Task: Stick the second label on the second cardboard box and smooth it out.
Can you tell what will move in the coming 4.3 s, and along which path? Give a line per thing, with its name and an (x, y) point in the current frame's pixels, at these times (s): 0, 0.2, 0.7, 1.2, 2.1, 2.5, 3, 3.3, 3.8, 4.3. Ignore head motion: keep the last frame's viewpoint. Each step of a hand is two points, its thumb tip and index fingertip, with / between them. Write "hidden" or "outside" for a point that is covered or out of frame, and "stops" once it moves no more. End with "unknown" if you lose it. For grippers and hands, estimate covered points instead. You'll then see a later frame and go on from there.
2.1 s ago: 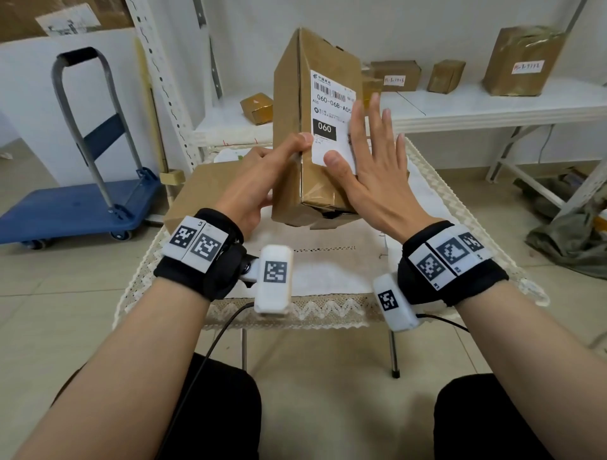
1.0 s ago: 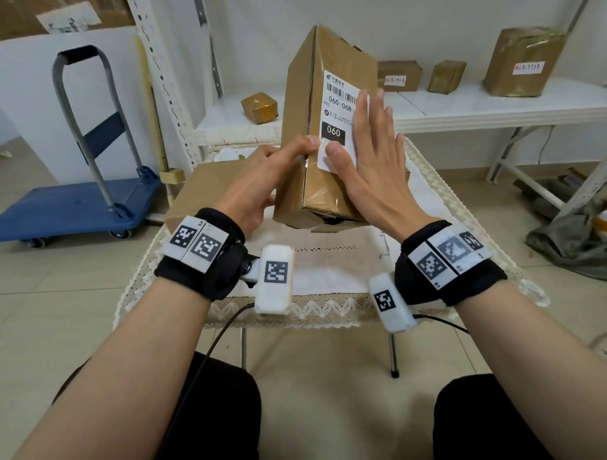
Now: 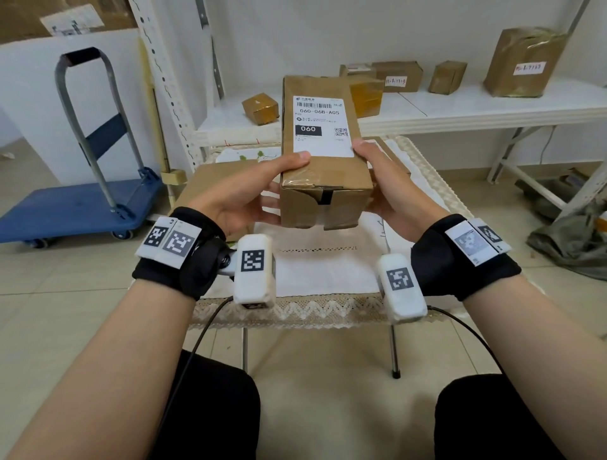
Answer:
long cardboard box with shipping label: (323, 152) (314, 156) (316, 192) (320, 185) (309, 199) (309, 202) (318, 179) (310, 174) stops
left hand: (312, 161)/(311, 173) (306, 161)/(306, 178) (306, 185)/(309, 208) (320, 193)/(313, 213) (308, 159)/(266, 125) (315, 148)/(270, 119) (309, 177)/(309, 189) (302, 169)/(304, 181) (303, 171)/(308, 181) (292, 176)/(300, 178)
right hand: (348, 143)/(327, 160) (342, 162)/(327, 172) (334, 192)/(329, 209) (331, 197)/(329, 210) (324, 198)/(328, 202) (325, 203)/(328, 208) (337, 172)/(334, 194) (333, 179)/(328, 192) (331, 175)/(329, 184) (341, 187)/(343, 198)

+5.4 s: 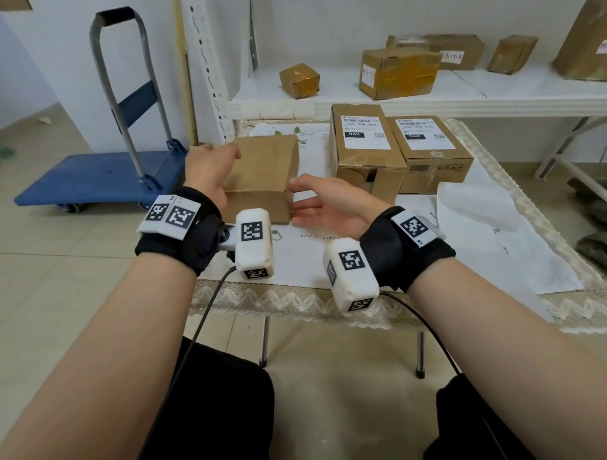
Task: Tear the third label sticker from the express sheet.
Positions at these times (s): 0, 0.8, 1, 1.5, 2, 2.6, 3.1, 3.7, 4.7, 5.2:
plain flat cardboard box: (251, 177) (286, 123) (338, 119) (426, 194) (425, 250) (409, 221) (397, 236) (441, 217) stops
white express label sheet strip: (493, 230) (493, 230) (493, 230) (493, 230) (493, 230) (493, 230) (493, 230) (493, 230) (504, 247) (532, 251)
left hand: (239, 156)/(222, 152) (254, 119)/(249, 124) (292, 119)/(276, 118) (360, 168)/(354, 177) (349, 198)/(332, 223) (341, 176)/(325, 197) (333, 197)/(317, 206) (422, 173)/(409, 180) (502, 218)/(476, 221) (510, 176)/(484, 184)
right hand: (288, 184)/(286, 195) (329, 170)/(329, 146) (376, 138)/(368, 148) (433, 179)/(420, 177) (424, 221)/(418, 222) (414, 184)/(409, 202) (412, 208)/(405, 215) (488, 195)/(481, 199) (486, 224)/(488, 195) (495, 210)/(486, 188)

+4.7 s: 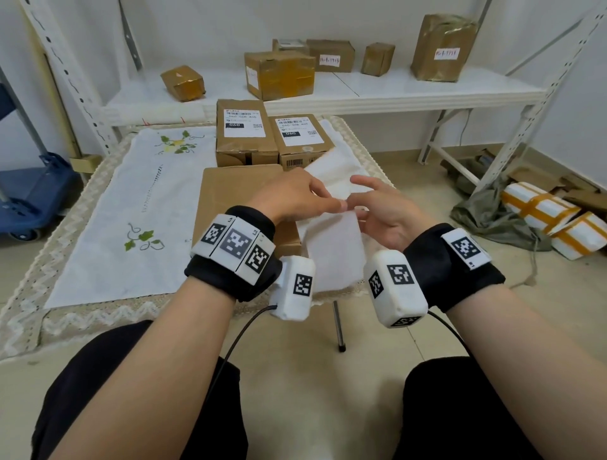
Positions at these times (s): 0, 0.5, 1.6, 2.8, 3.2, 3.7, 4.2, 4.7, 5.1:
white express label sheet strip: (332, 223) (341, 223) (357, 212) (363, 219) (363, 227) (364, 226) (348, 215) (354, 223) (366, 227)
left hand: (349, 199)/(336, 204) (346, 164)/(332, 172) (337, 182)/(338, 169) (341, 177)/(343, 168) (341, 178)/(352, 170) (353, 182)/(348, 179) (346, 176)/(341, 168) (342, 178)/(347, 172) (346, 173)/(355, 170)
right hand: (345, 206)/(347, 181) (345, 193)/(338, 175) (350, 187)/(352, 181) (348, 195)/(343, 178) (345, 185)/(354, 177) (346, 195)/(355, 180) (347, 180)/(348, 175) (355, 189)/(357, 180) (356, 191)/(349, 177)

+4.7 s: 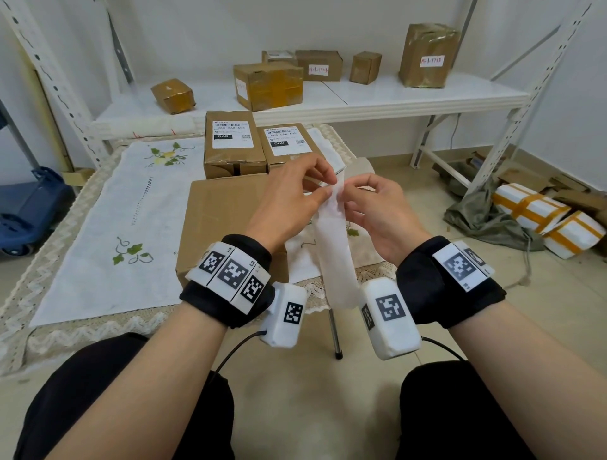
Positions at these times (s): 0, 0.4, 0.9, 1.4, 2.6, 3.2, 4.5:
white express label sheet strip: (334, 232) (345, 237) (342, 239) (344, 237) (344, 237) (351, 230) (348, 220)
left hand: (328, 186)/(332, 180) (331, 182)/(340, 178) (330, 183)/(336, 174) (334, 194)/(332, 169) (330, 203)/(325, 188) (331, 191)/(329, 185) (323, 185)/(320, 185)
right hand: (342, 197)/(343, 188) (342, 199)/(335, 186) (330, 207)/(335, 185) (331, 194)/(347, 181) (335, 203)/(334, 189) (336, 207)/(336, 188) (341, 176)/(331, 177)

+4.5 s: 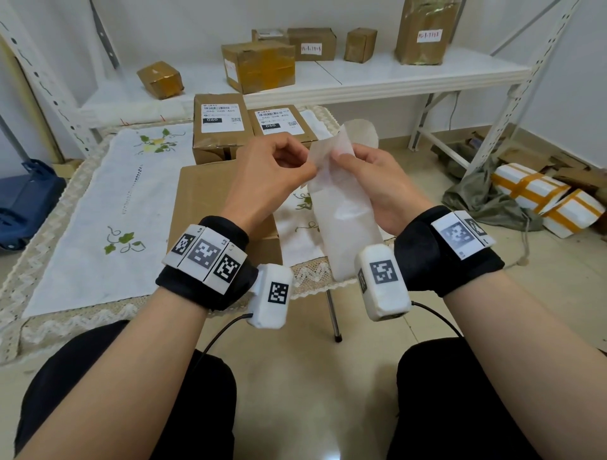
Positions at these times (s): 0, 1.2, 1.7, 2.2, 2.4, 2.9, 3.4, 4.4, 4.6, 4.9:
white express label sheet strip: (341, 202) (346, 199) (324, 203) (321, 201) (313, 205) (308, 216) (316, 218) (312, 222) stops
left hand: (314, 166)/(311, 165) (322, 164)/(319, 165) (314, 165)/(307, 158) (303, 155)/(303, 153) (310, 161)/(303, 147) (296, 169)/(314, 151) (310, 163)/(317, 152) (315, 159)/(304, 147) (314, 166)/(308, 150) (318, 166)/(313, 150)
right hand: (334, 156)/(323, 158) (318, 163)/(325, 167) (312, 177)/(321, 174) (316, 173)/(331, 169) (312, 163)/(318, 166) (322, 168)/(328, 168) (324, 166)/(337, 167) (318, 160)/(332, 150) (319, 168)/(332, 147) (323, 156)/(333, 148)

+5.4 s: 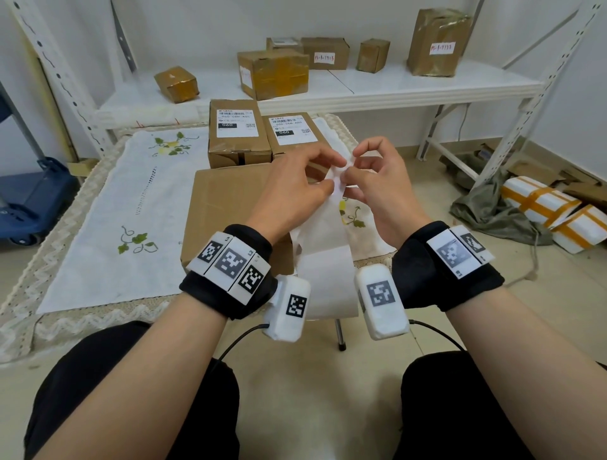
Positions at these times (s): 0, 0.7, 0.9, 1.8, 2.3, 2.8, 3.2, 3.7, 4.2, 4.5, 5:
white express label sheet strip: (326, 237) (331, 237) (328, 238) (333, 245) (328, 249) (332, 246) (331, 240) (330, 234) (332, 229) (340, 228) (340, 224)
left hand: (329, 179)/(343, 160) (332, 175)/(341, 156) (332, 174)/(336, 157) (337, 195)/(336, 181) (333, 193)/(331, 183) (324, 187)/(330, 171) (321, 182)/(328, 165) (314, 177)/(321, 160) (309, 169)/(315, 150) (313, 166)/(319, 155) (330, 150)/(327, 159)
right hand: (344, 180)/(353, 155) (344, 182)/(342, 167) (349, 187)/(342, 172) (351, 199)/(342, 171) (338, 205)/(335, 180) (332, 193)/(335, 171) (335, 187)/(339, 165) (341, 186)/(347, 164) (336, 189)/(359, 150) (338, 186)/(368, 158) (337, 179)/(351, 168)

